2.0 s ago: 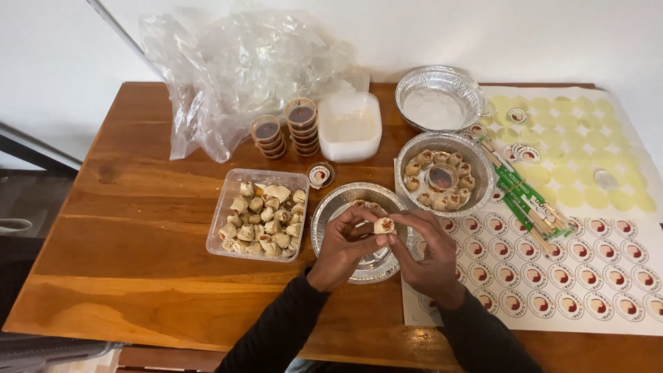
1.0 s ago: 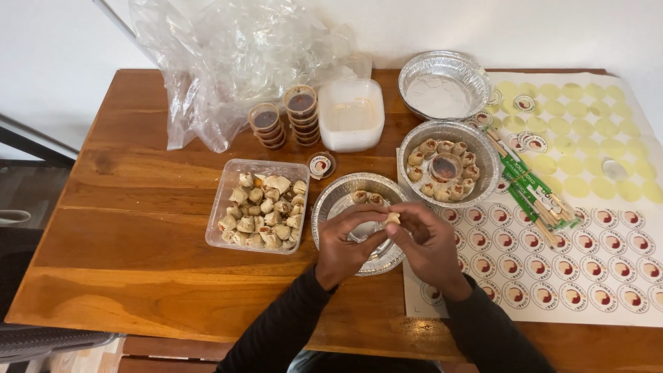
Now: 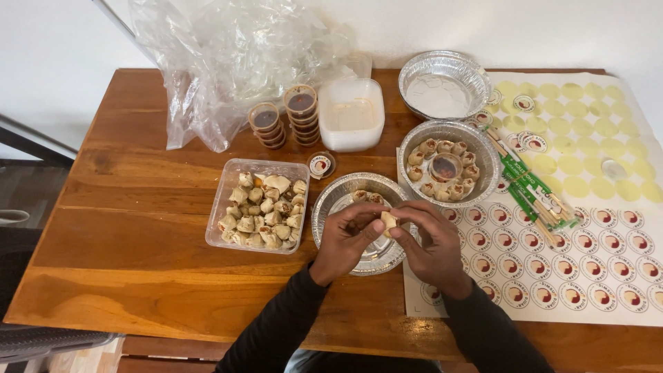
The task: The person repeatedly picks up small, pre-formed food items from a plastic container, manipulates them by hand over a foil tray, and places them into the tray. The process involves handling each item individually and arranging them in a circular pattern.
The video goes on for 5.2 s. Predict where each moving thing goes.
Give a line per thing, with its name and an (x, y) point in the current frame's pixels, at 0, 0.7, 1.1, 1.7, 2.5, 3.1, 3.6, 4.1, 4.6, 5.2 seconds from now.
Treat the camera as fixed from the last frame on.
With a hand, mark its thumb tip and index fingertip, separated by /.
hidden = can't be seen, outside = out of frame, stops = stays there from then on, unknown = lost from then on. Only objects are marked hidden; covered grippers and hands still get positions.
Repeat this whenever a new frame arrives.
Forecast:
left hand: (384, 221)/(389, 205) (381, 214)/(388, 206) (383, 218)/(386, 211) (389, 228)/(387, 212) (387, 224)/(389, 219) (393, 236)/(384, 220) (383, 220)/(385, 221) (391, 233)/(385, 221) (397, 238)/(388, 219) (390, 228)/(385, 220)

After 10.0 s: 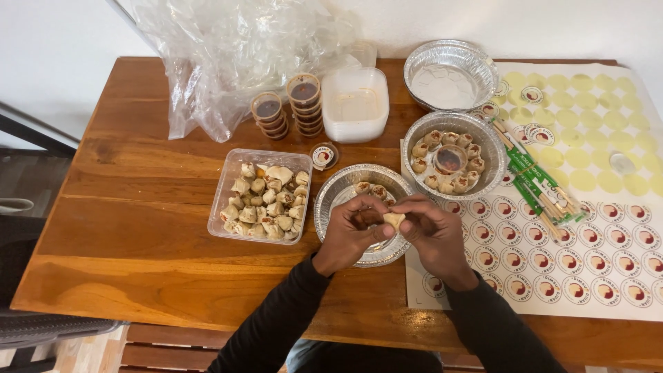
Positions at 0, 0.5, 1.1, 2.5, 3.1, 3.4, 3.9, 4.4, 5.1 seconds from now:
small beige dumpling with red topping: (395, 221) (392, 222) (395, 212) (396, 212) (385, 203) (376, 202) (388, 207) (392, 207) (392, 210)
left hand: (397, 231)/(389, 209) (385, 212)/(386, 208) (392, 220)/(392, 197) (396, 224)/(392, 200) (380, 207)/(382, 188) (367, 195)/(382, 185) (377, 206)/(385, 192) (388, 217)/(386, 197) (387, 213)/(395, 199)
right hand: (400, 222)/(394, 208) (399, 222)/(393, 210) (396, 220)/(400, 198) (397, 217)/(396, 200) (406, 210)/(402, 188) (408, 208)/(401, 188) (396, 215)/(394, 194) (397, 213)/(398, 193) (391, 218)/(395, 198)

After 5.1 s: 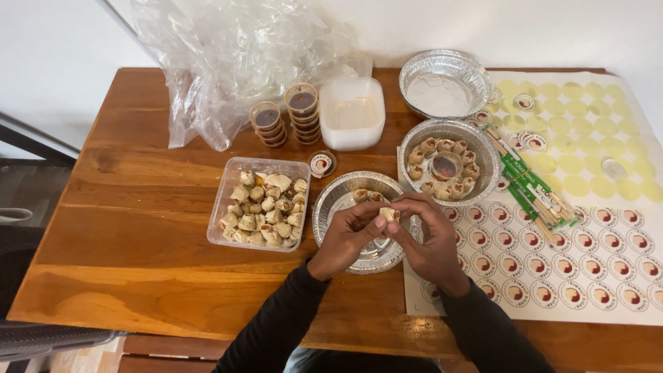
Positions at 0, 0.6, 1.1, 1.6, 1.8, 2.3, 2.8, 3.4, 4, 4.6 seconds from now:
small beige dumpling with red topping: (390, 216) (390, 223) (390, 225) (387, 229) (388, 227) (390, 227) (391, 223) (389, 225) (385, 223) (381, 243)
left hand: (384, 219)/(392, 205) (385, 218)/(392, 212) (387, 224)/(385, 227) (377, 213)/(383, 229) (374, 208)/(382, 232) (380, 212)/(385, 228) (392, 233)/(382, 213) (389, 224)/(385, 210) (366, 204)/(369, 197) (363, 210)/(360, 213)
right hand: (388, 223)/(392, 204) (391, 228)/(391, 211) (397, 229)/(393, 215) (395, 230)/(390, 217) (398, 228)/(392, 216) (399, 227)/(393, 215) (398, 226)/(394, 213) (395, 227)/(390, 215) (386, 230)/(386, 212) (378, 246)/(380, 241)

